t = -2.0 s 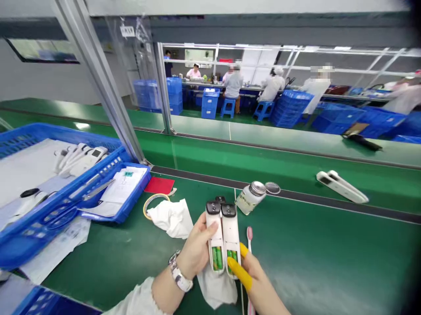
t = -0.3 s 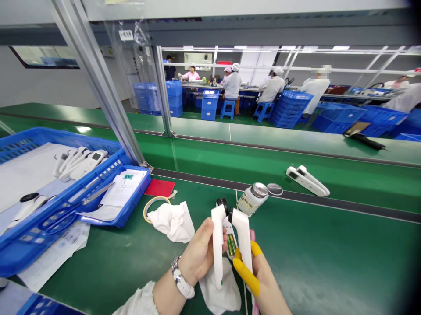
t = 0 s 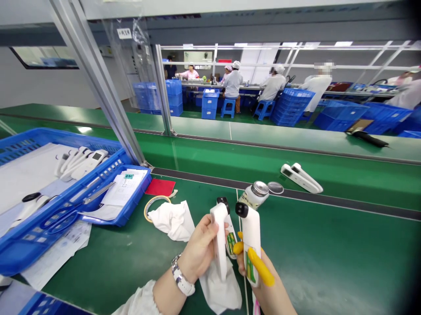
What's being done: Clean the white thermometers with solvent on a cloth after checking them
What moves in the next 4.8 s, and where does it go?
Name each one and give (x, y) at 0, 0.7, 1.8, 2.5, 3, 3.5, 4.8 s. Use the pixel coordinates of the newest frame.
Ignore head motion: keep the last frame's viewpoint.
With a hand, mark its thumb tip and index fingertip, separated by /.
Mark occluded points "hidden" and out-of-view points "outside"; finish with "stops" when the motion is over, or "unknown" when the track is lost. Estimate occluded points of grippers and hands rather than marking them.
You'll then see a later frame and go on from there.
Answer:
white infrared thermometer: (251, 242) (233, 236) hidden hidden hidden hidden hidden
left hand: (219, 222)/(220, 220) (237, 275)/(262, 271) unknown
right hand: (251, 244)/(237, 247) (239, 253)/(231, 254) unknown

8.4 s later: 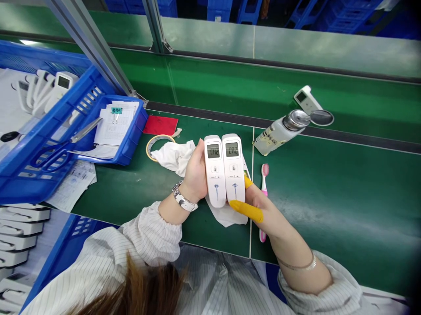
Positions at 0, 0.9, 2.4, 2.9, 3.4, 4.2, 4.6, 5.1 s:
white infrared thermometer: (215, 171) (215, 168) (219, 172) (218, 175) (217, 177) (230, 184) (233, 178) (236, 181)
white infrared thermometer: (234, 170) (231, 165) (230, 170) (229, 173) (230, 175) (246, 183) (250, 183) (252, 184)
white infrared thermometer: (308, 101) (308, 101) (264, 100) (316, 142) (317, 149) stops
left hand: (202, 139)/(229, 142) (214, 144)/(212, 136) (231, 152)/(230, 156) (230, 154)/(229, 152) (230, 154)/(230, 151) (241, 166)/(239, 150) (241, 169)/(235, 144) (244, 173)/(242, 151)
right hand: (232, 200)/(224, 174) (237, 182)/(236, 159) (267, 111)/(267, 109) (325, 158)/(328, 157) (229, 180)/(238, 154) (254, 171)/(254, 152) (257, 170)/(263, 151) (256, 171)/(264, 155)

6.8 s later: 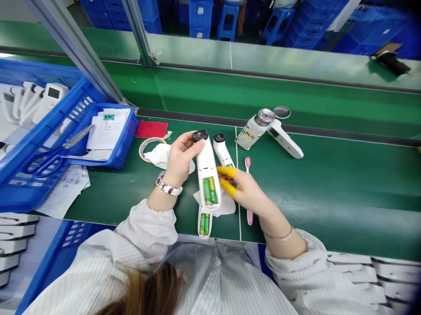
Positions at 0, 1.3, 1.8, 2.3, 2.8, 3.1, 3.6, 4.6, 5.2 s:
white infrared thermometer: (207, 171) (225, 204) (224, 203) (223, 202) (224, 203) (224, 203) (224, 201) (224, 202) (229, 202)
small white cleaning cloth: (222, 204) (272, 121) (237, 179) (234, 183) (239, 183) (240, 183) (235, 180) (241, 179) (243, 181)
left hand: (207, 144)/(204, 136) (233, 183)/(233, 175) (233, 185)/(233, 168) (231, 185)/(233, 165) (233, 186)/(233, 166) (233, 186)/(233, 167) (232, 185)/(232, 167) (230, 185)/(234, 167) (231, 185)/(234, 172)
right hand: (221, 183)/(215, 170) (263, 121)/(263, 114) (235, 181)/(226, 175) (234, 183)/(225, 181) (235, 183)/(227, 181) (236, 182)/(228, 182) (235, 181)/(227, 181) (236, 182)/(231, 179) (239, 181)/(234, 179)

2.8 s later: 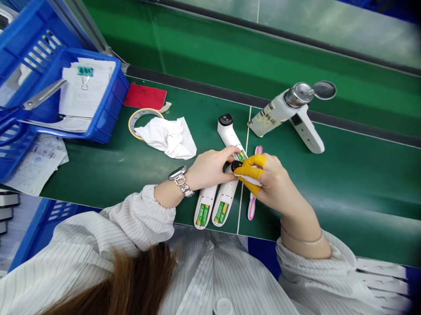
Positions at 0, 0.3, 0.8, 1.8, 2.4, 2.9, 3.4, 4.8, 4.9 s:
right hand: (241, 174)/(232, 170) (243, 173)/(233, 172) (242, 172)/(232, 170) (244, 174)/(238, 170) (246, 173)/(241, 170) (244, 176)/(237, 169) (237, 174)/(236, 171) (238, 173)/(242, 172) (237, 173)/(241, 172)

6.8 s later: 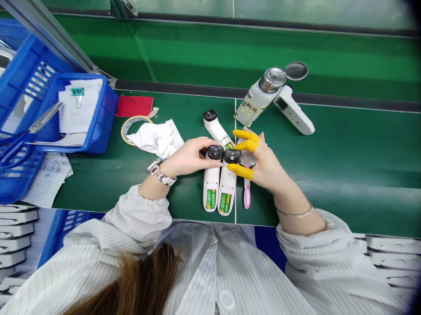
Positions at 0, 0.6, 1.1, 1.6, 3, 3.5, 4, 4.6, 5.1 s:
white infrared thermometer: (218, 131) (218, 131) (218, 131) (218, 131) (218, 131) (218, 131) (218, 131) (218, 131) (228, 143)
white infrared thermometer: (212, 179) (211, 178) (225, 173) (201, 144) outside outside hidden hidden hidden
white infrared thermometer: (228, 182) (237, 174) (243, 179) (319, 140) outside outside hidden hidden hidden
white infrared thermometer: (295, 111) (295, 111) (295, 111) (295, 111) (295, 111) (295, 111) (295, 111) (294, 111) (309, 99)
left hand: (223, 165)/(223, 150) (225, 152)/(220, 147) (223, 163)/(230, 150) (199, 136)/(203, 118) unknown
right hand: (228, 167)/(233, 154) (236, 156)/(241, 137) (233, 155)/(234, 138) (340, 140)/(384, 110) outside outside (401, 247)/(413, 232) (303, 116)/(301, 110) (309, 113)/(310, 99)

